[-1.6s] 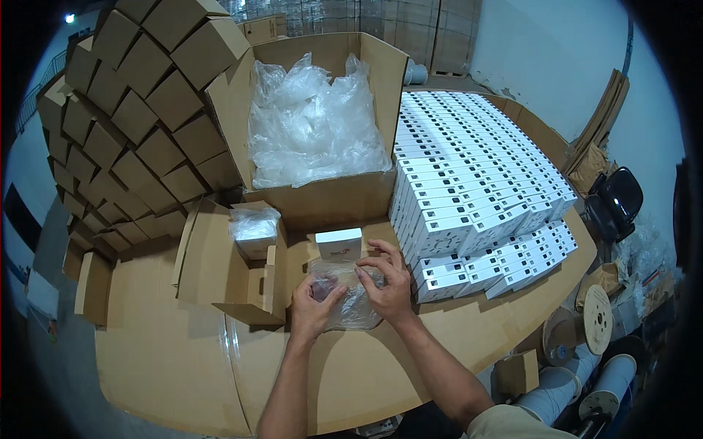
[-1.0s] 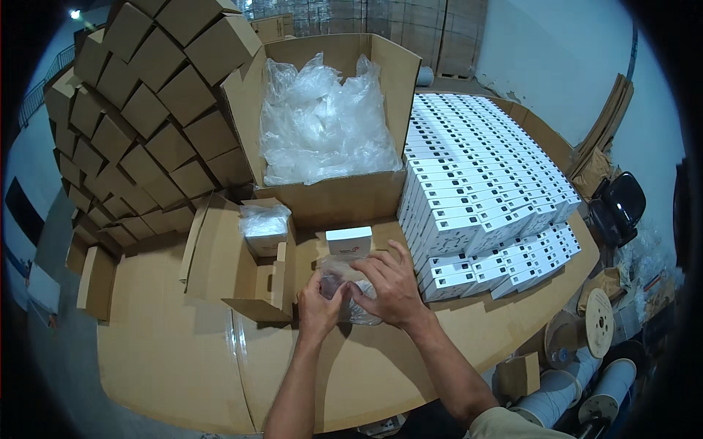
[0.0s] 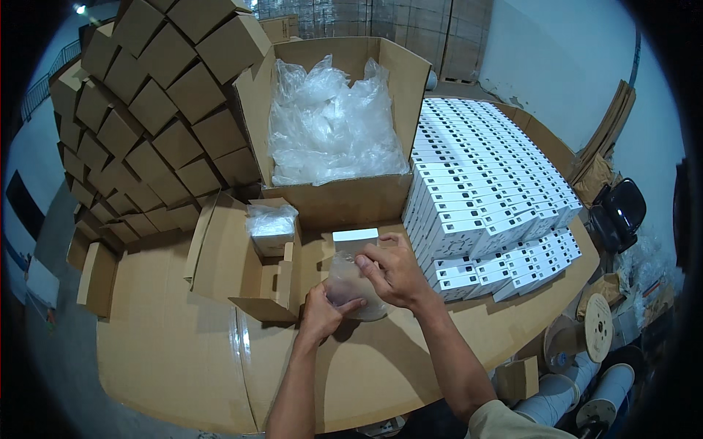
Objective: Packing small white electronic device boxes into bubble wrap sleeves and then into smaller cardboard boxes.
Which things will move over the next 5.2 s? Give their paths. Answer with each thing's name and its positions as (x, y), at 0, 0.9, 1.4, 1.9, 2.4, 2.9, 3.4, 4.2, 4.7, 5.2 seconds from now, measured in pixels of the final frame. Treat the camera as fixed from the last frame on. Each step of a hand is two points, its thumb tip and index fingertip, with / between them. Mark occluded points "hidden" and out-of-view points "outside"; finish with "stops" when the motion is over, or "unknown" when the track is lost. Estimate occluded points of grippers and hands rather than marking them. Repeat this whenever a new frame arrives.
small white device box with red logo: (355, 241) (353, 244) (366, 221) (364, 233) (360, 254) (353, 268) (357, 263) (358, 275) stops
clear plastic sleeve: (354, 289) (348, 284) (351, 285) (350, 283) (351, 284) (351, 280) (353, 273) stops
left hand: (366, 304)/(348, 287) (355, 298)/(340, 288) (356, 301)/(342, 289) (356, 298)/(342, 285) (357, 299)/(343, 285) (352, 282)/(343, 274) (346, 270)/(341, 267) (325, 261)/(336, 253) (342, 263)/(332, 244) (349, 271)/(342, 262)
right hand: (363, 261)/(364, 264) (377, 253)/(372, 231) (386, 239)/(397, 228) (387, 242)/(394, 234) (385, 249)/(391, 238) (375, 254)/(379, 243) (372, 255)/(364, 252) (388, 245)/(367, 246) (378, 259)/(374, 232) (366, 274)/(362, 256)

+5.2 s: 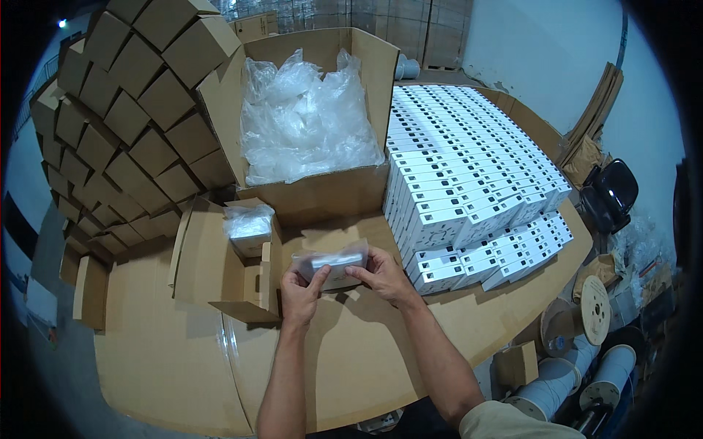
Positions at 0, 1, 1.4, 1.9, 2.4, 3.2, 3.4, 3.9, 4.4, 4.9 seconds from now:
small white device box with red logo: (338, 271) (340, 270) (341, 270) (342, 271) (347, 267) (335, 270) (330, 269) (309, 225) (252, 220) (250, 235)
clear plastic sleeve: (334, 267) (336, 267) (335, 266) (336, 268) (341, 263) (334, 269) (329, 268) (304, 225) (247, 221) (246, 234)
left hand: (329, 267)/(322, 258) (320, 260)/(315, 267) (316, 255)/(310, 257) (320, 256)/(309, 255) (339, 271)/(338, 257) (340, 270)/(331, 258) (337, 269)/(328, 260) (346, 309)/(320, 280) (356, 365)/(328, 336) (356, 365)/(327, 335)
right hand: (347, 269)/(342, 251) (351, 253)/(364, 258) (362, 265)/(350, 246) (356, 268)/(345, 253) (358, 267)/(346, 252) (358, 268)/(347, 253) (353, 267)/(340, 251) (338, 232)/(335, 217) (281, 218)/(276, 206) (275, 230)/(267, 221)

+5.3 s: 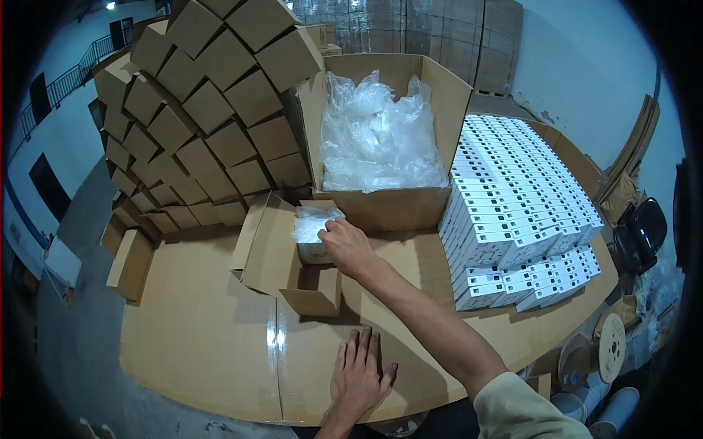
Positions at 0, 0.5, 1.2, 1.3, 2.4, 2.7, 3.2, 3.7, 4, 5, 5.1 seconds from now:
small white device box with red logo: hidden hidden (510, 297) (510, 297) (506, 319) (452, 317) (397, 281) (391, 239) (390, 245) stops
left hand: (395, 367)/(373, 335) (396, 346)/(377, 314) (391, 294)/(384, 264) (390, 294)/(384, 265) (391, 291)/(390, 272) (403, 299)/(407, 291) (388, 279)/(387, 275) (377, 250)/(377, 240) (378, 260)/(369, 239) (377, 266)/(367, 244) (376, 268)/(366, 245)
right hand: (329, 243)/(328, 240) (330, 250)/(331, 233) (501, 311)/(511, 288) (509, 311)/(519, 289) (514, 328)/(517, 310) (460, 325)/(459, 305) (409, 285)/(405, 266) (404, 252)/(407, 241) (404, 257)/(412, 240) (407, 266)/(412, 245) (408, 269)/(413, 247)

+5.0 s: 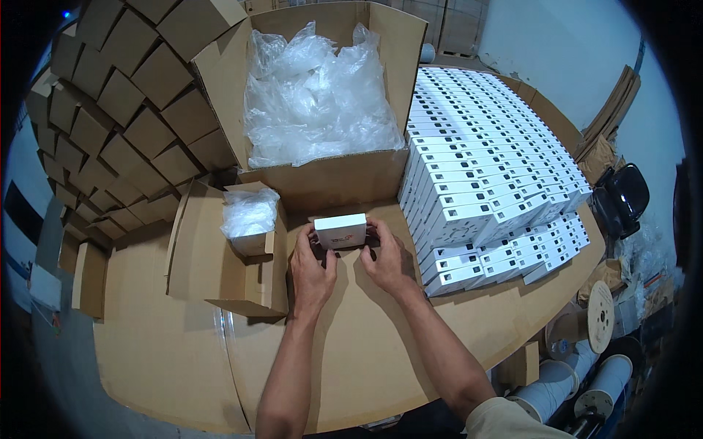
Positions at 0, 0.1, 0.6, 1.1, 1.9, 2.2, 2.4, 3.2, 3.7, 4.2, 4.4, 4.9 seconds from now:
clear plastic sleeve: hidden hidden hidden (274, 120) (321, 195) (344, 280) (346, 287) (353, 291) (352, 296) (365, 287) (361, 285) (356, 281)
left hand: (329, 251)/(314, 227) (327, 254)/(312, 228) (288, 156)/(283, 132) (277, 114)/(275, 106) (280, 206)/(281, 200) (315, 282)/(316, 279) (322, 280)/(320, 276) (314, 271)/(322, 275) (320, 270)/(327, 273) (335, 295)/(340, 271) (334, 291)/(337, 286) (328, 277)/(328, 288)
right hand: (365, 248)/(368, 222) (366, 250)/(370, 224) (367, 260)/(372, 235) (368, 261)/(373, 236) (372, 271)/(374, 245) (392, 259)/(377, 252) (364, 274)/(365, 267) (380, 256)/(374, 260) (372, 257)/(370, 269) (384, 251)/(372, 257) (386, 249)/(368, 256) (376, 255)/(367, 256)

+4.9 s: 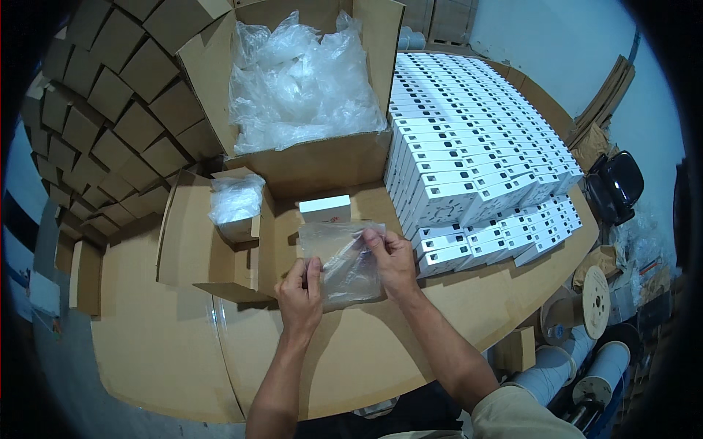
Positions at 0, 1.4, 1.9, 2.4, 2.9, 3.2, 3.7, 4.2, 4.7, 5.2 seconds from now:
clear plastic sleeve: (343, 263) (336, 278) (338, 280) (339, 281) (339, 281) (339, 281) (327, 276) (334, 272) (336, 279) (330, 270)
left hand: (314, 259)/(315, 271) (339, 278)/(327, 264) (341, 280)/(328, 267) (341, 281)/(331, 272) (343, 283)/(334, 272) (342, 283)/(333, 274) (331, 273)/(320, 265) (349, 288)/(325, 261) (349, 291)/(331, 270) (342, 283)/(327, 269)
right hand: (361, 236)/(354, 238) (351, 244)/(350, 246) (351, 254)/(351, 241) (351, 252)/(353, 243) (352, 252)/(354, 242) (351, 254)/(353, 246) (341, 266)/(339, 255) (324, 256)/(327, 252) (326, 266)/(325, 262) (330, 235)/(336, 238)

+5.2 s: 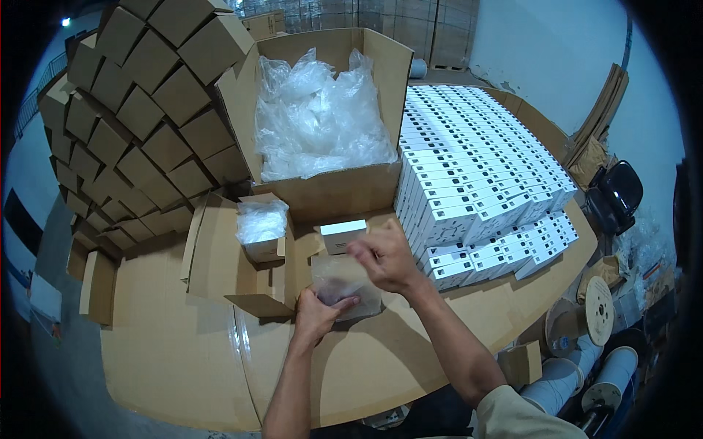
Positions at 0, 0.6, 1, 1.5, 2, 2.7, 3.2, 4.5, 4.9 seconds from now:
small white device box with red logo: (343, 236) (343, 238) (348, 221) (352, 232) (346, 262) (346, 248) (350, 266) stops
clear plastic sleeve: (346, 288) (342, 285) (342, 284) (343, 284) (343, 283) (342, 263) (345, 265) (352, 263) (350, 263)
left hand: (358, 299)/(343, 287) (354, 297)/(339, 285) (354, 297)/(339, 282) (355, 298)/(341, 282) (354, 299)/(341, 284) (339, 256)/(337, 256) (327, 251)/(332, 251) (339, 253)/(336, 254) (335, 252)/(330, 256)
right hand: (349, 255)/(354, 258) (364, 243)/(361, 221) (371, 232)/(379, 221) (378, 234)/(384, 229) (366, 248)/(371, 239) (361, 247)/(357, 242) (369, 238)/(357, 238) (365, 249)/(366, 249) (367, 260)/(358, 245)

